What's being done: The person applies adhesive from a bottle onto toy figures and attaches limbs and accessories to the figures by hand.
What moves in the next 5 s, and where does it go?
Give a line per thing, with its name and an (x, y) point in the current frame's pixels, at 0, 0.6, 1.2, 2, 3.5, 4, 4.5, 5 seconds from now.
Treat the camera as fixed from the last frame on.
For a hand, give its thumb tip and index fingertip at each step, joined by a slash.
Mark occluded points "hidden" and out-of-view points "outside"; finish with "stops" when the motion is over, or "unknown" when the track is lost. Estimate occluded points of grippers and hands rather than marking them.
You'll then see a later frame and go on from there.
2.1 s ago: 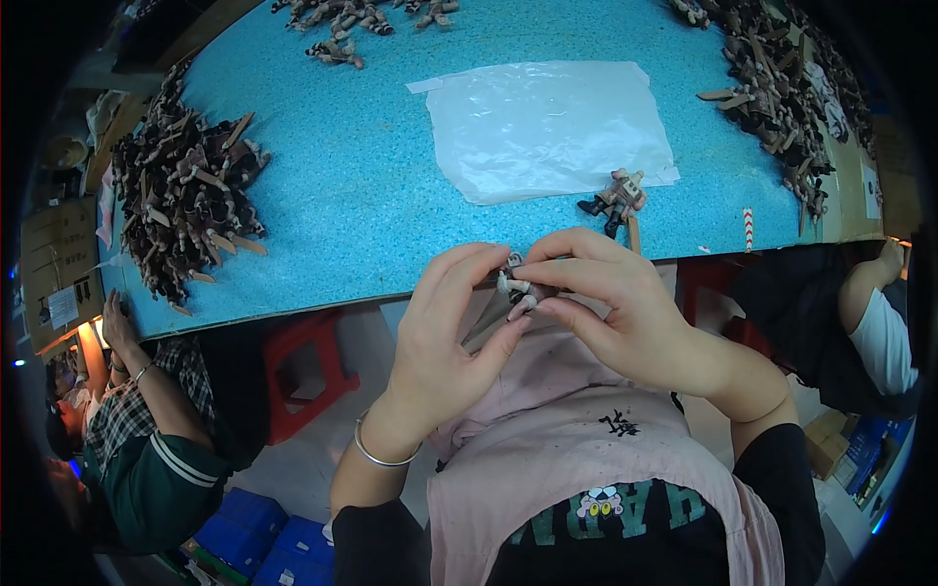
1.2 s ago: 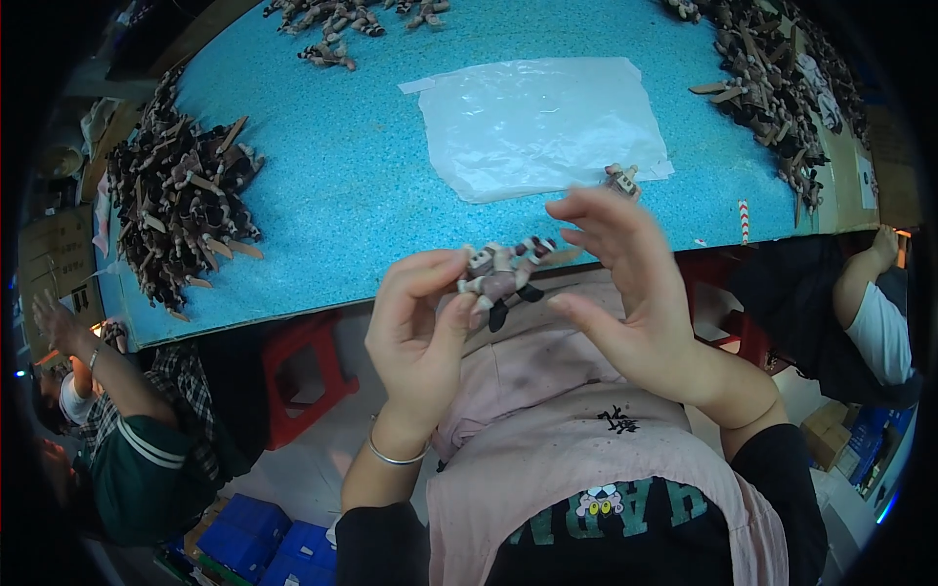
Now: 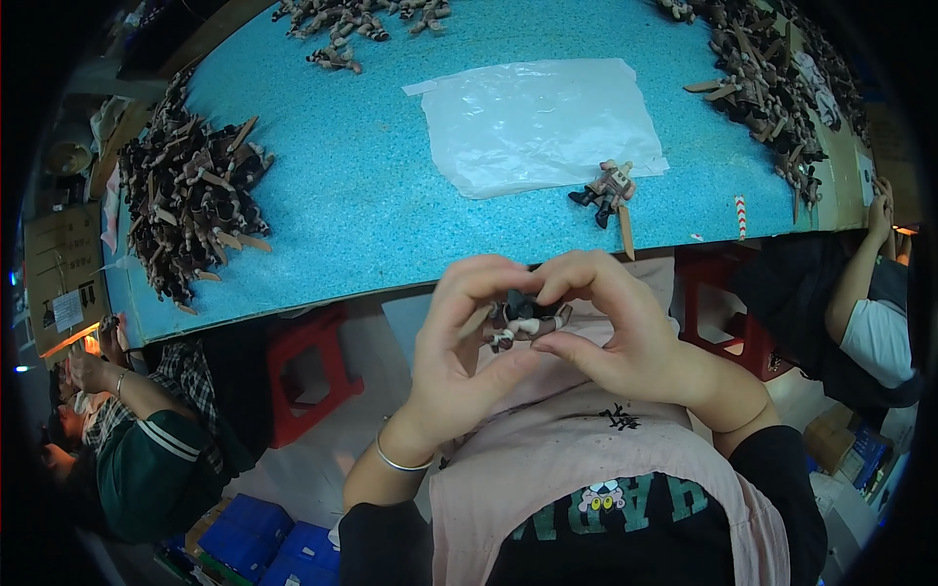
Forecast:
toy figure body with sword: (525, 314) (527, 322) (471, 297) (257, 261) hidden hidden hidden hidden
small toy torso and limb piece: (519, 333) (524, 345) (468, 315) (269, 260) hidden hidden hidden hidden
toy figure body with sword: (607, 190) (607, 190) (607, 190) (607, 190) (607, 190) (586, 231) (534, 268) (535, 272)
small toy torso and limb piece: hidden hidden hidden (466, 27) (609, 89) (673, 175) (572, 272) (547, 291)
left hand: (534, 353)/(509, 277) (549, 382)/(537, 315) (496, 345)/(479, 293) (277, 274)/(259, 252) (469, 271)/(481, 226) (558, 254)/(588, 191) (536, 313)/(520, 233) (552, 323)/(529, 239)
right hand: (538, 352)/(541, 298) (547, 344)/(518, 293) (524, 90)/(494, 72) (484, 24)/(469, 15) (611, 97)/(594, 86) (686, 158)/(647, 154) (592, 285)/(566, 255) (564, 305)/(543, 276)

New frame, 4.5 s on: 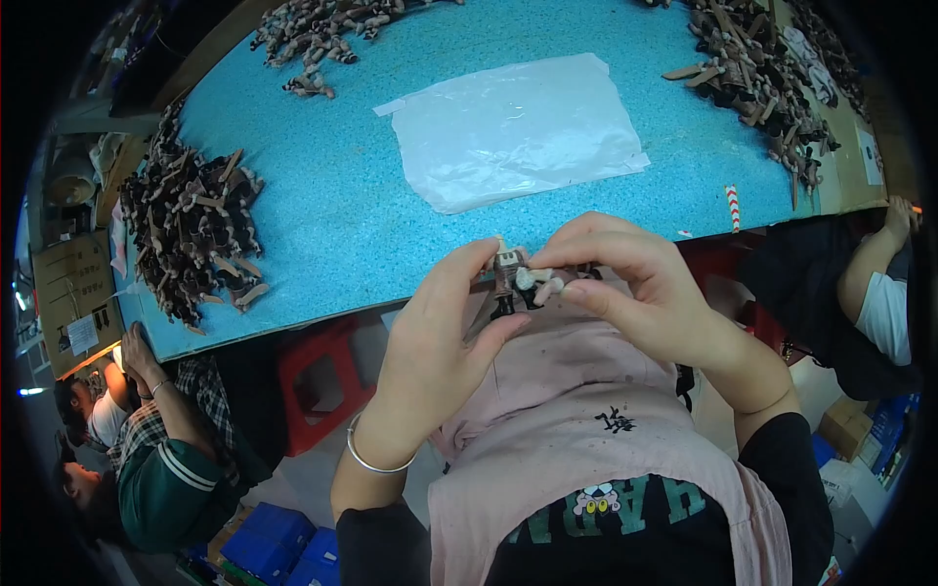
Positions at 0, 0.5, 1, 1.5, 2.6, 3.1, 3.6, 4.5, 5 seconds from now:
toy figure body with sword: (510, 280) (511, 284) (518, 283) (521, 281) (517, 332) (512, 332) (501, 325) (232, 307) (254, 271)
small toy torso and limb piece: (548, 281) (527, 301) (532, 295) (525, 267) (518, 341) (507, 352) (500, 349) (241, 308) hidden
left hand: (520, 322)/(495, 245) (537, 331)/(505, 250) (513, 305)/(504, 260) (495, 293)/(489, 268) (525, 349)/(503, 300) (524, 383)/(515, 314) (525, 376)/(504, 315) (244, 325)/(227, 307) (278, 277)/(211, 282)
right hand: (571, 293)/(541, 265) (546, 314)/(521, 286) (545, 311)/(528, 284) (555, 288)/(549, 244) (531, 348)/(538, 339) (532, 352)/(518, 292) (526, 344)/(504, 296) (583, 216)/(577, 216) (561, 229)/(555, 227)

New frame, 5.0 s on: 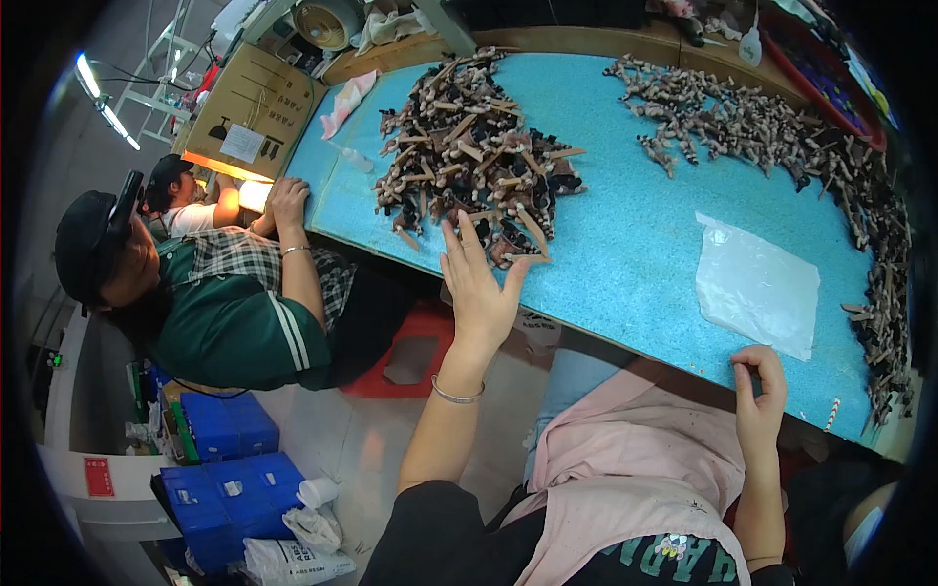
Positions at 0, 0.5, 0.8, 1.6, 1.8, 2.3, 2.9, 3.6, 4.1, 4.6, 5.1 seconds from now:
toy figure body with sword: hidden hidden hidden (867, 325) (847, 353) (815, 373) (783, 374) (714, 349) (717, 352) hidden hidden
toy figure body with sword: hidden hidden hidden hidden (842, 367) (816, 382) (825, 369) (770, 366) (736, 361) (723, 363) (728, 359)
toy figure body with sword: hidden hidden hidden (882, 339) (867, 357) (865, 335) stops
left hand: (527, 260)/(463, 215) (525, 209)/(459, 169) (503, 216)/(464, 170) (845, 342)/(876, 315) (816, 369)/(853, 347) (787, 380)/(832, 334) (759, 396)/(788, 366) (689, 372)/(714, 329) (690, 377)/(720, 331) (705, 383)/(739, 339) (708, 380)/(741, 341)
right hand: (742, 368)/(741, 364) (735, 372)/(736, 367) (724, 382)/(726, 373) (847, 357)/(870, 341) (834, 382)/(855, 364) (801, 397)/(837, 347) (807, 391)/(831, 361) (760, 399)/(782, 384) (733, 394)/(756, 384) (822, 384)/(838, 373) (820, 386)/(828, 367)

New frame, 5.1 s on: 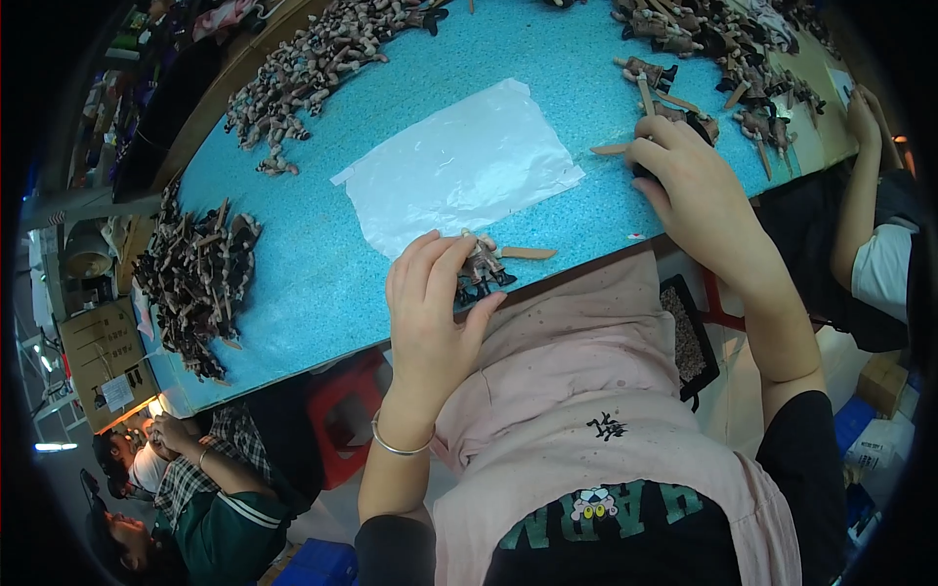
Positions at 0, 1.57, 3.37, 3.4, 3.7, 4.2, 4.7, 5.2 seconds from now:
toy figure body with sword: (649, 161) (530, 240) hidden hidden hidden hidden (518, 236) (523, 229)
toy figure body with sword: (695, 129) (695, 129) (586, 229) (589, 229) (585, 230) (589, 225) hidden hidden
toy figure body with sword: (671, 120) (671, 120) (674, 123) (676, 122) (628, 197) (618, 209) (628, 211) (633, 202)
toy figure body with sword: (646, 75) (646, 75) (646, 75) (646, 75) (646, 75) (646, 75) (652, 85) (659, 184)
left hand: (487, 298)/(470, 244) (493, 307)/(479, 250) (570, 274)/(569, 203) (571, 272)/(574, 203) (570, 267)/(574, 203) (582, 271)/(577, 200) (618, 255)/(619, 186) (617, 252)/(620, 186)
right hand: (649, 182)/(637, 157) (577, 267)/(574, 252) (672, 142)/(668, 110) (677, 140)/(668, 105) (647, 187)/(623, 170) (653, 172)/(637, 147) (667, 112)/(640, 85) (687, 218)/(678, 186)

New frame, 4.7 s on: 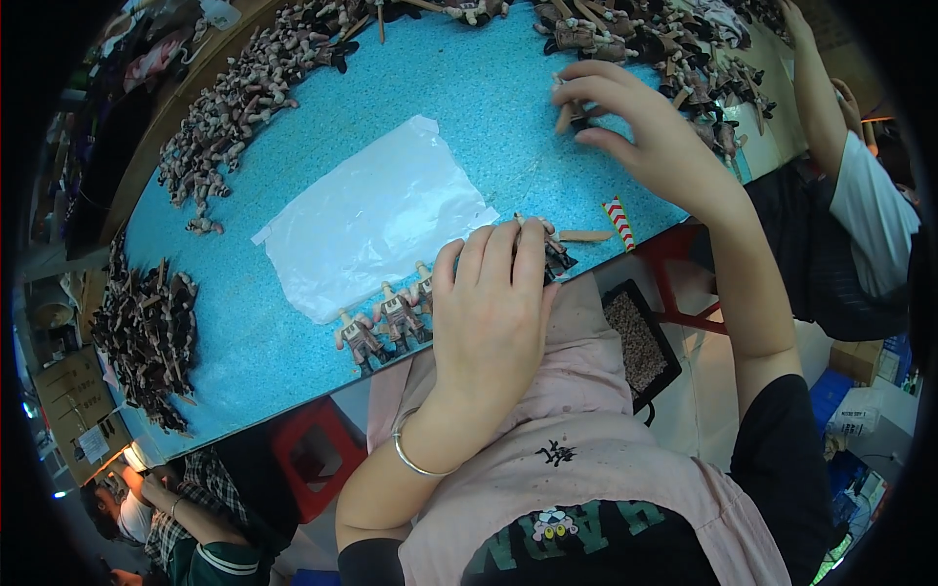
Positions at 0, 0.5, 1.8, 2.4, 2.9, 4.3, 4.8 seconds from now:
toy figure body with sword: (361, 338) (361, 338) (303, 336) (291, 347) stops
toy figure body with sword: (427, 292) (428, 288) hidden (346, 312) stops
toy figure body with sword: (548, 249) (549, 244) (425, 267) stops
toy figure body with sword: (576, 103) (585, 215) (435, 276) (454, 243) stops
white glue bottle with long nozzle: (220, 13) (220, 13) (220, 13) outside (261, 206) (300, 357) (302, 354)
left hand: (544, 291)/(538, 221) (543, 288)/(540, 221) (405, 349)/(358, 277) (196, 231)/(180, 217) (204, 217)/(195, 209) (195, 218)/(201, 203) (199, 216)/(204, 198)
right hand: (596, 130)/(564, 103) (620, 245)/(609, 211) (454, 312)/(412, 233) (249, 3)/outside (327, 175)/(351, 153) (337, 350)/(336, 329) (337, 348)/(333, 327)

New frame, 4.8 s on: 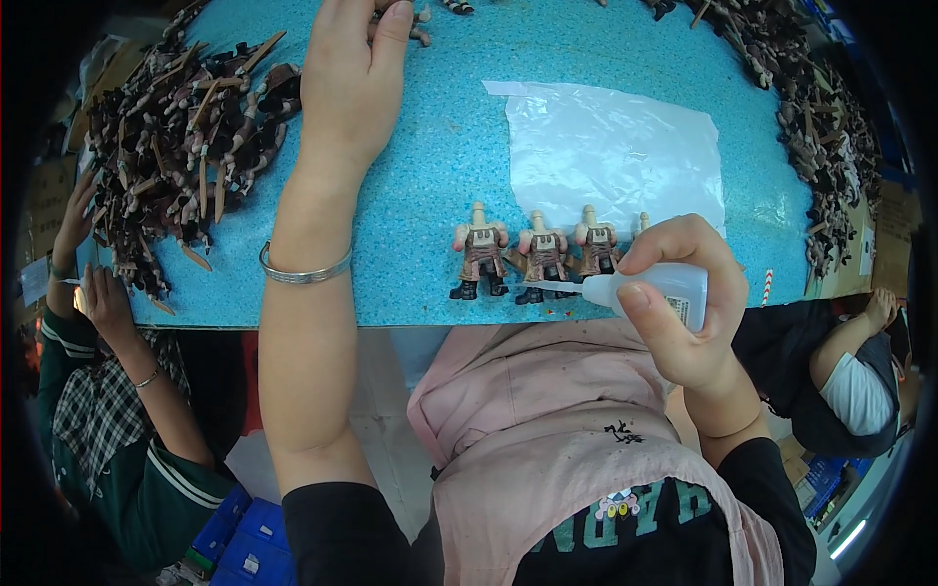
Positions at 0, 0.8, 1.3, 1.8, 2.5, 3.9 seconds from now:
white glue bottle with long nozzle: (660, 294) (749, 301) (746, 301) (759, 302) (799, 298) (820, 313)
left hand: (409, 8)/outside (399, 13)/(400, 5) (401, 14)/(401, 6) (398, 16)/(401, 7) (390, 15)/(397, 9) (383, 19)/(386, 11)
right hand: (610, 291)/(625, 267) (676, 298)/(691, 280) (669, 305)/(683, 283) (671, 308)/(684, 286) (718, 296)/(730, 285) (749, 308)/(757, 299)

